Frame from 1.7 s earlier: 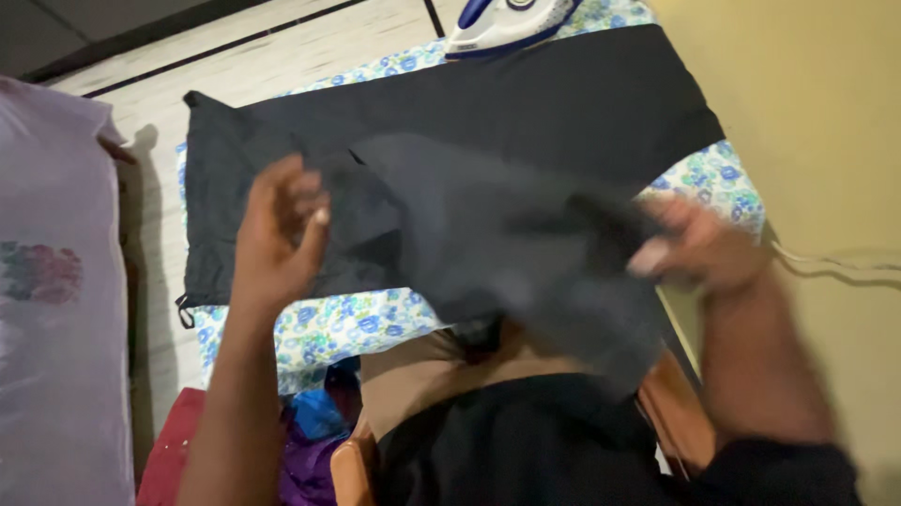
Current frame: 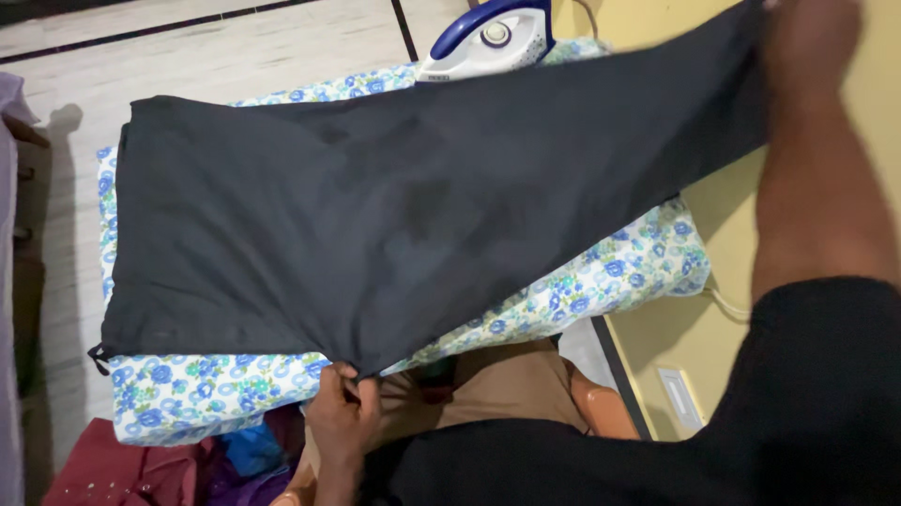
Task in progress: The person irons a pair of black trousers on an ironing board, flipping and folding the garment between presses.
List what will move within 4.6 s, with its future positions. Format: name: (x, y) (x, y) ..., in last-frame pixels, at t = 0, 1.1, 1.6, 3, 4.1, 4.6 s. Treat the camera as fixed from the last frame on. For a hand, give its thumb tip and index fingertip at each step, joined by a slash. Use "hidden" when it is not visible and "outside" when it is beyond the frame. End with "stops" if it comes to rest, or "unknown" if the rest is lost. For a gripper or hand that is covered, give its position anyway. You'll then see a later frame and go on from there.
black trousers: (408, 204) (373, 246) (373, 254) (404, 267) (396, 211) (390, 206)
left hand: (361, 373)/(350, 371) (49, 396)/(57, 387) (65, 397)/(51, 400) (123, 216)/(114, 202) (120, 149)/(102, 158) (120, 198)/(127, 208)
right hand: (768, 14)/(777, 8) (706, 175)/(724, 165) (718, 174)/(723, 161) (705, 175)/(721, 172) (772, 116)/(775, 102) (753, 140)/(752, 123)

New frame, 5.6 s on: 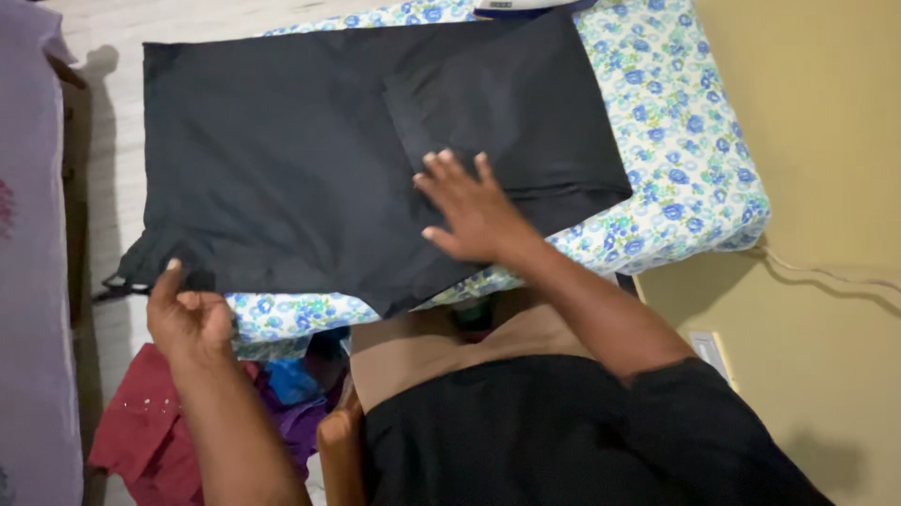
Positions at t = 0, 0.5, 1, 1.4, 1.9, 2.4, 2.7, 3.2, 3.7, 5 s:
black trousers: (373, 162) (384, 160) (381, 160) (384, 160) (374, 153) (377, 168) (376, 172) (439, 162) (479, 162) (483, 152)
left hand: (169, 266)/(165, 255) (187, 255)/(188, 228) (178, 254)/(187, 224) (178, 249)/(187, 217) (178, 252)/(187, 220) (188, 256)/(184, 227) (176, 256)/(192, 227) (312, 144)/(319, 153) (466, 278)/(479, 227) (400, 314)/(393, 306)
right hand: (429, 234)/(416, 179) (439, 178)/(437, 150) (397, 205)/(409, 145) (384, 116)/(388, 106) (388, 103)/(392, 96) (377, 192)/(380, 130) (393, 192)/(395, 141) (464, 199)/(457, 156) (519, 184)/(518, 150) (591, 159)/(610, 150)

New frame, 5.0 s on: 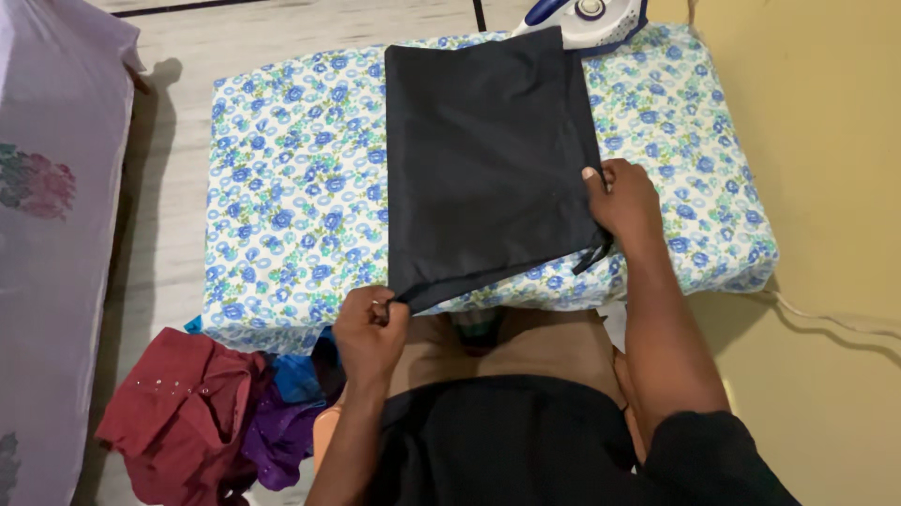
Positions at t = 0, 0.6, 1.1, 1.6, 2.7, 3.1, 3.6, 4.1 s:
black trousers: (486, 162) (469, 192) (470, 196) (445, 174) (447, 166) (439, 192) stops
blue and white iron: (588, 20) (588, 20) (588, 20) (588, 20) (588, 20) (561, 20) (576, 41) (393, 183)
left hand: (392, 302)/(386, 294) (355, 280)/(342, 298) (371, 102)/(361, 120) (276, 112)/(288, 141) (340, 258)/(324, 257) (318, 243)/(310, 247) (325, 241)/(317, 245) (420, 298)/(401, 269)
right hand: (587, 174)/(607, 168) (597, 208)/(602, 217) (572, 242)/(589, 231) (575, 141)/(590, 119) (602, 204)/(618, 191) (565, 19)/outside (550, 51)/(573, 14) (354, 202)/(371, 168)

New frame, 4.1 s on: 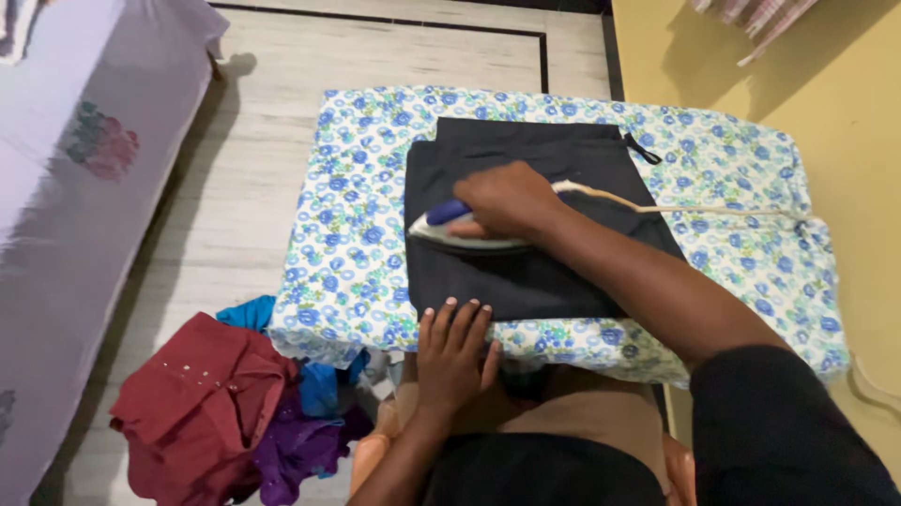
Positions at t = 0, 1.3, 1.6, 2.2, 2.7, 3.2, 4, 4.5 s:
blue and white iron: (490, 221) (528, 232) (572, 298) (611, 229) (560, 188) (497, 170) (589, 202) (665, 256)
left hand: (496, 339)/(484, 307) (406, 362)/(417, 361) (430, 273)/(438, 271) (483, 236)/(457, 194) (480, 238)/(452, 195) (486, 233)/(427, 194) (478, 241)/(433, 203) (490, 243)/(468, 206)
right hand: (452, 232)/(473, 203) (489, 231)/(520, 201) (534, 311)/(557, 275) (574, 213)/(613, 208) (523, 179)/(552, 154) (460, 167)/(487, 142) (550, 180)/(581, 165) (627, 214)/(664, 210)

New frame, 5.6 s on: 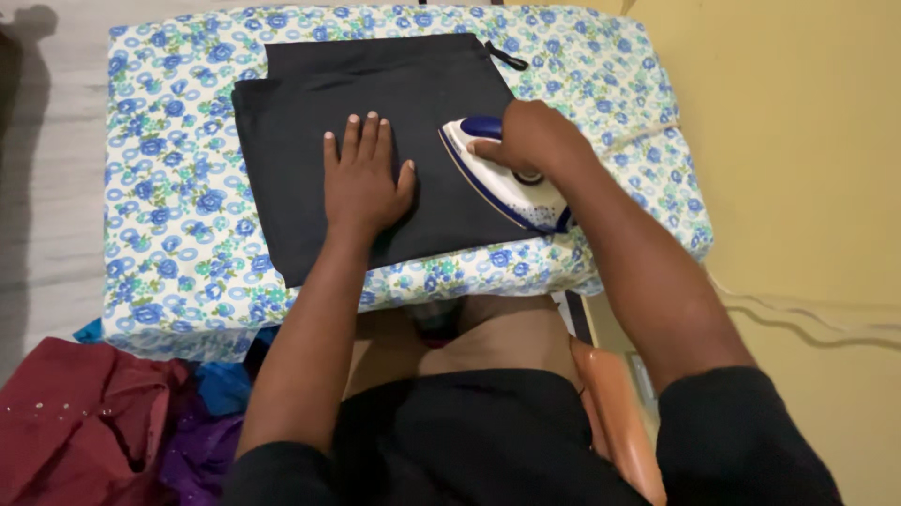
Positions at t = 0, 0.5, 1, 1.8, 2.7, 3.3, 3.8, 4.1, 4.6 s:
black trousers: (405, 148) (405, 148) (405, 148) (405, 148) (405, 148) (405, 148) (405, 151) (411, 150) (359, 196)
blue and white iron: (507, 171) (448, 49) (487, 97) (574, 197) (586, 183) (656, 125) (671, 138) stops
left hand: (406, 165)/(379, 120) (399, 192)/(370, 149) (400, 192)/(373, 145) (393, 191)/(367, 150) (390, 194)/(364, 152) (439, 247)/(432, 196) (425, 253)/(432, 231) (402, 257)/(406, 256) (343, 201)/(333, 180)
right hand: (473, 148)/(520, 139) (415, 31)/(446, 21) (454, 90)/(485, 85) (533, 203)/(565, 198) (537, 182)/(567, 171) (596, 106)/(634, 101) (498, 141)/(534, 123) (504, 131)/(499, 119) (434, 350)/(392, 292)

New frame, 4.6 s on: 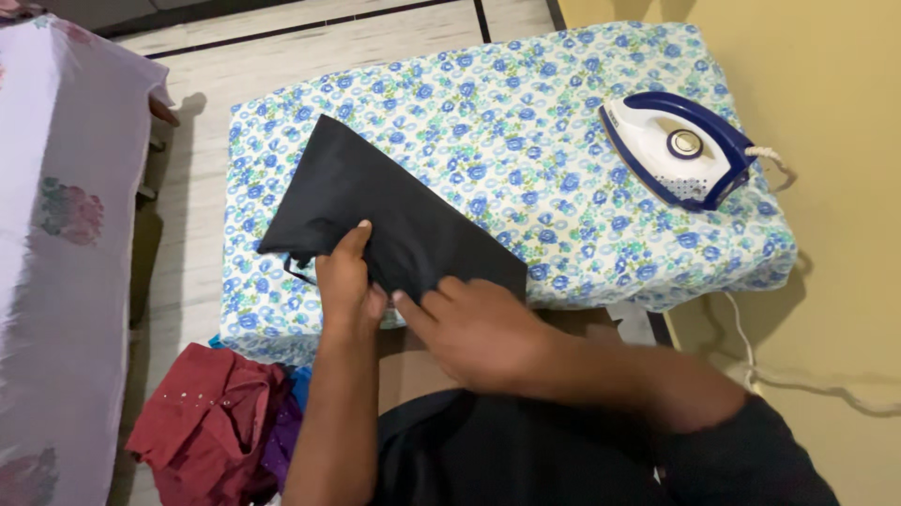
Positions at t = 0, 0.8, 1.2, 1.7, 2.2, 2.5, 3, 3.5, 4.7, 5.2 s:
black trousers: (387, 211) (452, 100) (457, 149) (413, 164) stops
blue and white iron: (676, 150) (676, 150) (676, 150) (683, 143) (616, 143) (484, 173) (467, 97) (528, 196) (341, 183) (362, 155)
left hand: (366, 216)/(360, 198) (314, 23)/(334, 28) (355, 209)/(363, 214) (323, 264)/(319, 260) (481, 268)/(470, 228) (486, 288)/(470, 246) (480, 283)/(464, 244) (412, 253)/(406, 241) (280, 270)/(274, 269) (296, 283)/(279, 273)
right hand: (436, 351)/(397, 297) (656, 341)/(657, 294) (678, 204)/(692, 176) (660, 128)/(706, 118) (597, 145)/(629, 118) (470, 176)/(489, 143) (456, 96)/(477, 68) (524, 215)/(546, 186) (337, 194)/(357, 162) (357, 162)/(386, 137)

